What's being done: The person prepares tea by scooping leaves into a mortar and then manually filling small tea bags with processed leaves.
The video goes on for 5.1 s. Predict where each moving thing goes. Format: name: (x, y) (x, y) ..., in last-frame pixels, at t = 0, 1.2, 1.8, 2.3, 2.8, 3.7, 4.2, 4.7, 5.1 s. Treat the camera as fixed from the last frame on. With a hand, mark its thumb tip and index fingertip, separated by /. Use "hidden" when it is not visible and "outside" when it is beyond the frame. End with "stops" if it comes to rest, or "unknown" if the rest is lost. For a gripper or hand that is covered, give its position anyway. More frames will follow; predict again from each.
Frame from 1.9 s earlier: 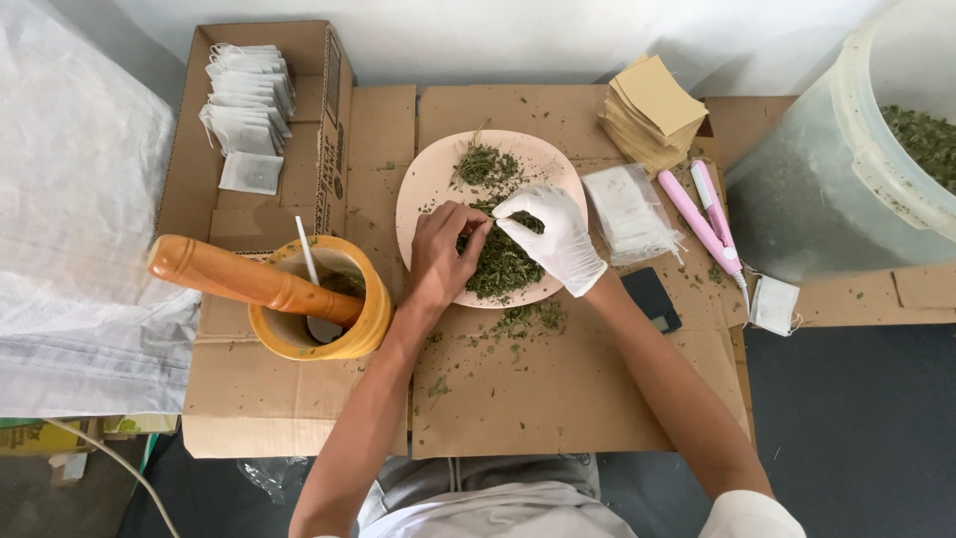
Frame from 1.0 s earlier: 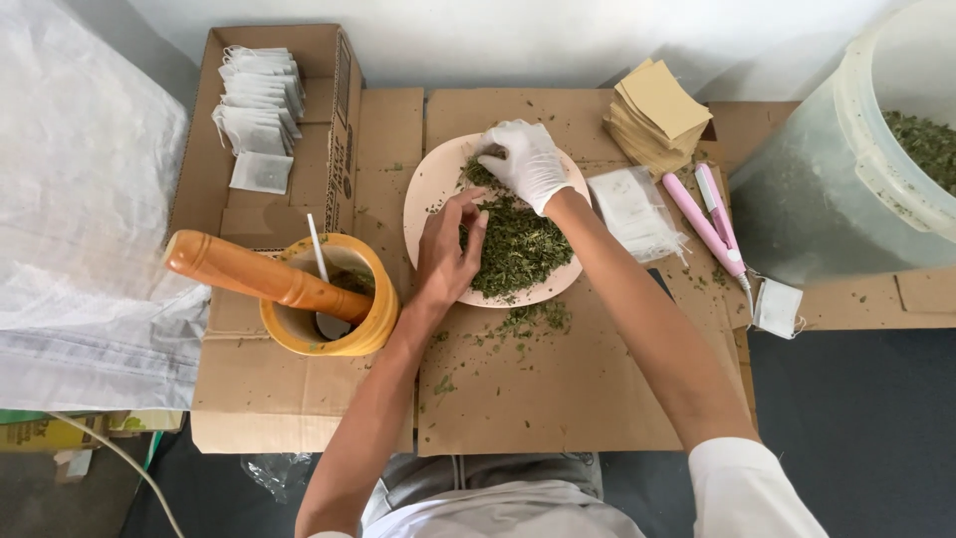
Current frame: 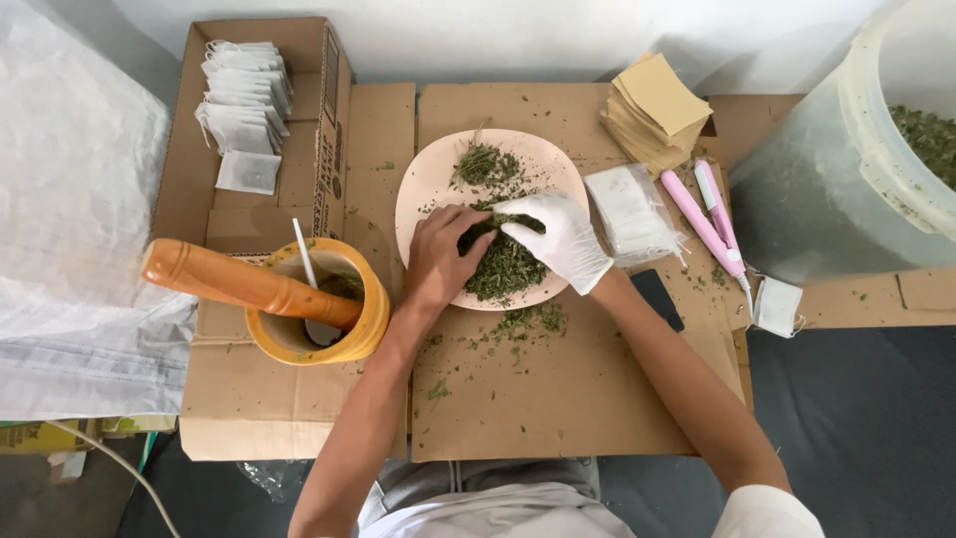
left hand: (490, 234)/(490, 216) (473, 227)/(489, 211) (478, 233)/(494, 225) (469, 231)/(491, 227) (477, 233)/(493, 228) (501, 244)/(506, 240) (498, 237)/(498, 236) (474, 215)/(470, 195) (453, 208)/(456, 191)
right hand: (500, 227)/(497, 210) (527, 240)/(517, 223) (515, 232)/(511, 227) (530, 239)/(526, 227) (526, 243)/(525, 226) (521, 235)/(518, 229) (514, 230)/(508, 223) (491, 160)/(492, 154) (481, 179)/(472, 184)

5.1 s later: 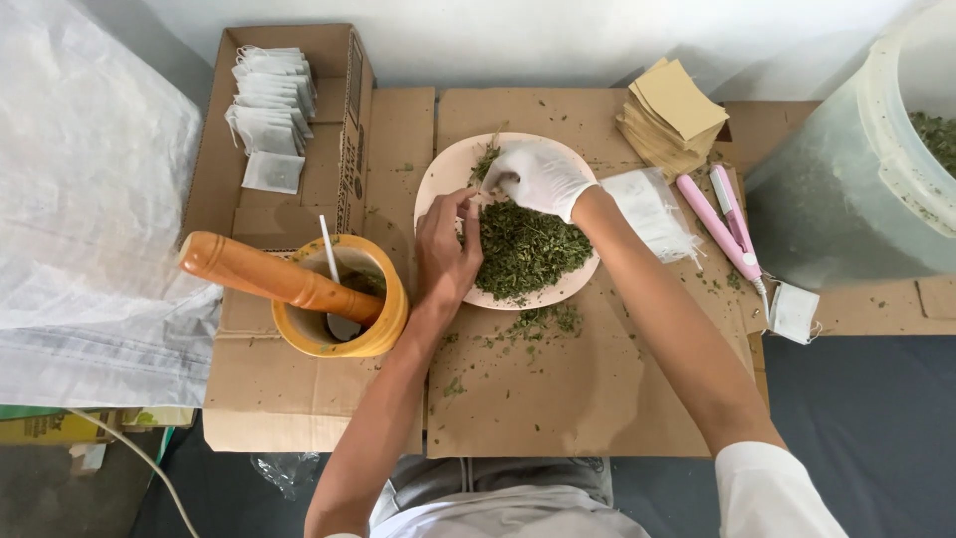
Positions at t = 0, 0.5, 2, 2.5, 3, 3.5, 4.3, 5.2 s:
left hand: (473, 208)/(476, 192) (467, 208)/(472, 195) (487, 224)/(504, 214) (485, 225)/(500, 208) (482, 223)/(501, 206) (516, 248)/(513, 221) (480, 227)/(502, 202) (490, 216)/(505, 207)
right hand: (500, 181)/(490, 186) (494, 186)/(487, 194) (557, 248)/(556, 224) (513, 264)/(514, 212) (518, 246)/(509, 209) (533, 242)/(521, 220) (522, 231)/(512, 224) (512, 224)/(513, 217)

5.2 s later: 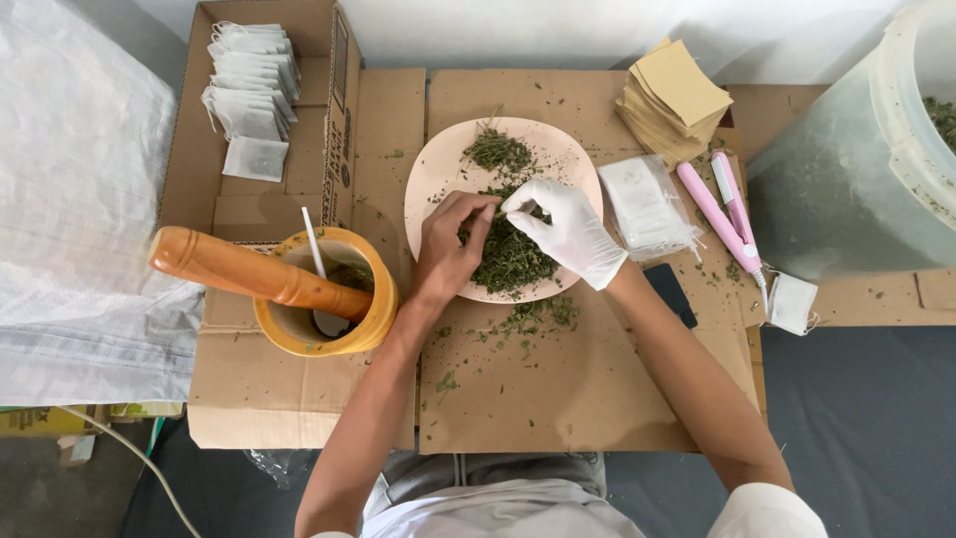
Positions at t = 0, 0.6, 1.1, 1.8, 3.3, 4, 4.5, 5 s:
left hand: (483, 207)/(499, 198) (499, 213)/(502, 211) (497, 210)/(504, 212) (496, 206)/(505, 203) (457, 191)/(467, 184) (490, 222)/(498, 214) stops
right hand: (506, 215)/(507, 209) (512, 215)/(509, 204) (504, 210)/(505, 197) (505, 205)/(504, 199) (489, 216)/(486, 193) (538, 214)/(518, 193) (526, 237)/(521, 227) (523, 238)/(528, 232)

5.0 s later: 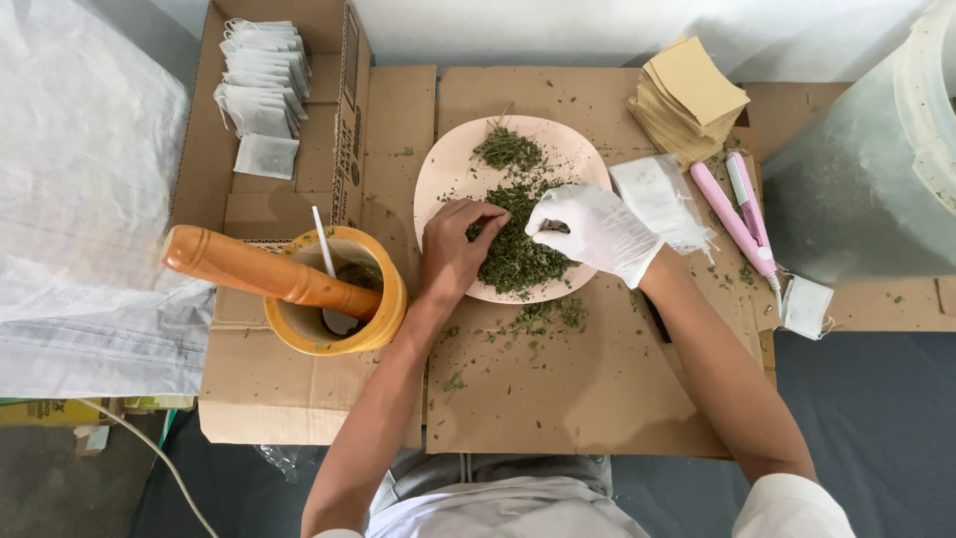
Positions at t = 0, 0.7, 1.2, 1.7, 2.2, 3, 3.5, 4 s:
left hand: (504, 215)/(504, 216) (515, 220)/(511, 212) (509, 214)/(508, 205) (505, 209)/(503, 204) (450, 187)/(449, 165) (477, 186)/(478, 162) (506, 233)/(510, 215) (503, 224)/(504, 210)
right hand: (533, 238)/(538, 233) (517, 216)/(520, 205) (511, 214)/(515, 210) (515, 207)/(513, 206) (510, 147)/(519, 140) (507, 226)/(505, 209) (548, 233)/(545, 206) (523, 223)/(522, 210)

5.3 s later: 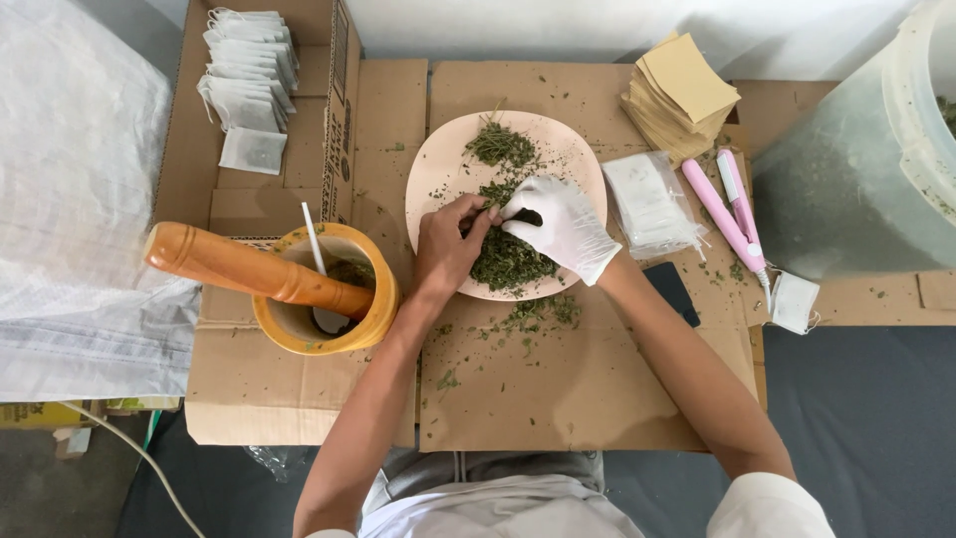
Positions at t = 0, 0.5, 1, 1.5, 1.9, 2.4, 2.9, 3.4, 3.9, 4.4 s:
pile of dried green tea leaves: (511, 253) (511, 253) (511, 253) (511, 253) (511, 253) (511, 253) (517, 241) (529, 241) (528, 243) (534, 246)
left hand: (488, 205)/(494, 207) (503, 213)/(506, 214) (499, 211)/(498, 214) (498, 207)/(493, 197) (491, 201)/(486, 186) (488, 199)/(479, 181) (475, 199)/(478, 179) (498, 221)/(506, 205) (499, 223)/(499, 207) (515, 238)/(516, 233)
right hand: (505, 225)/(506, 217) (512, 212)/(513, 201) (508, 210)/(508, 199) (515, 195)/(511, 187) (489, 122)/(492, 125) (511, 138)/(492, 86) (534, 243)/(527, 208) (547, 228)/(529, 188) (540, 233)/(533, 215) (542, 222)/(540, 215)

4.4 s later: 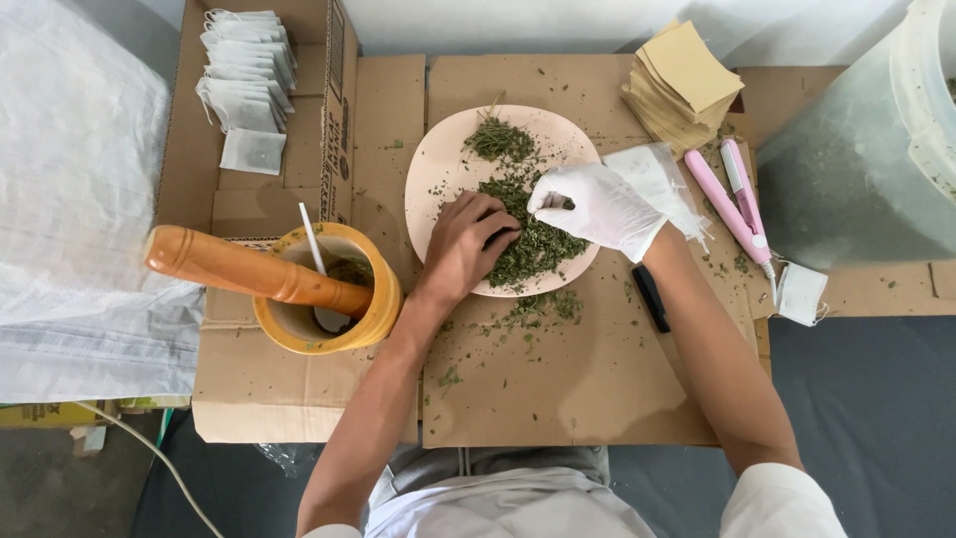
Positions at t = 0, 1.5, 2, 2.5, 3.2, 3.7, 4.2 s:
pile of dried green tea leaves: (530, 242) (516, 242) (516, 242) (516, 242) (504, 246) (509, 245) (514, 237)
left hand: (514, 234)/(515, 229) (492, 201)/(492, 204) (487, 193)/(493, 198) (452, 180)/(471, 193) (446, 180)/(466, 194) (473, 188)/(480, 184) (472, 190)/(480, 184)
right hand: (540, 218)/(538, 210) (499, 206)/(502, 194) (503, 199)/(506, 184) (492, 135)/(494, 122) (483, 252)/(473, 213) (519, 208)/(491, 185) (533, 205)/(518, 198)

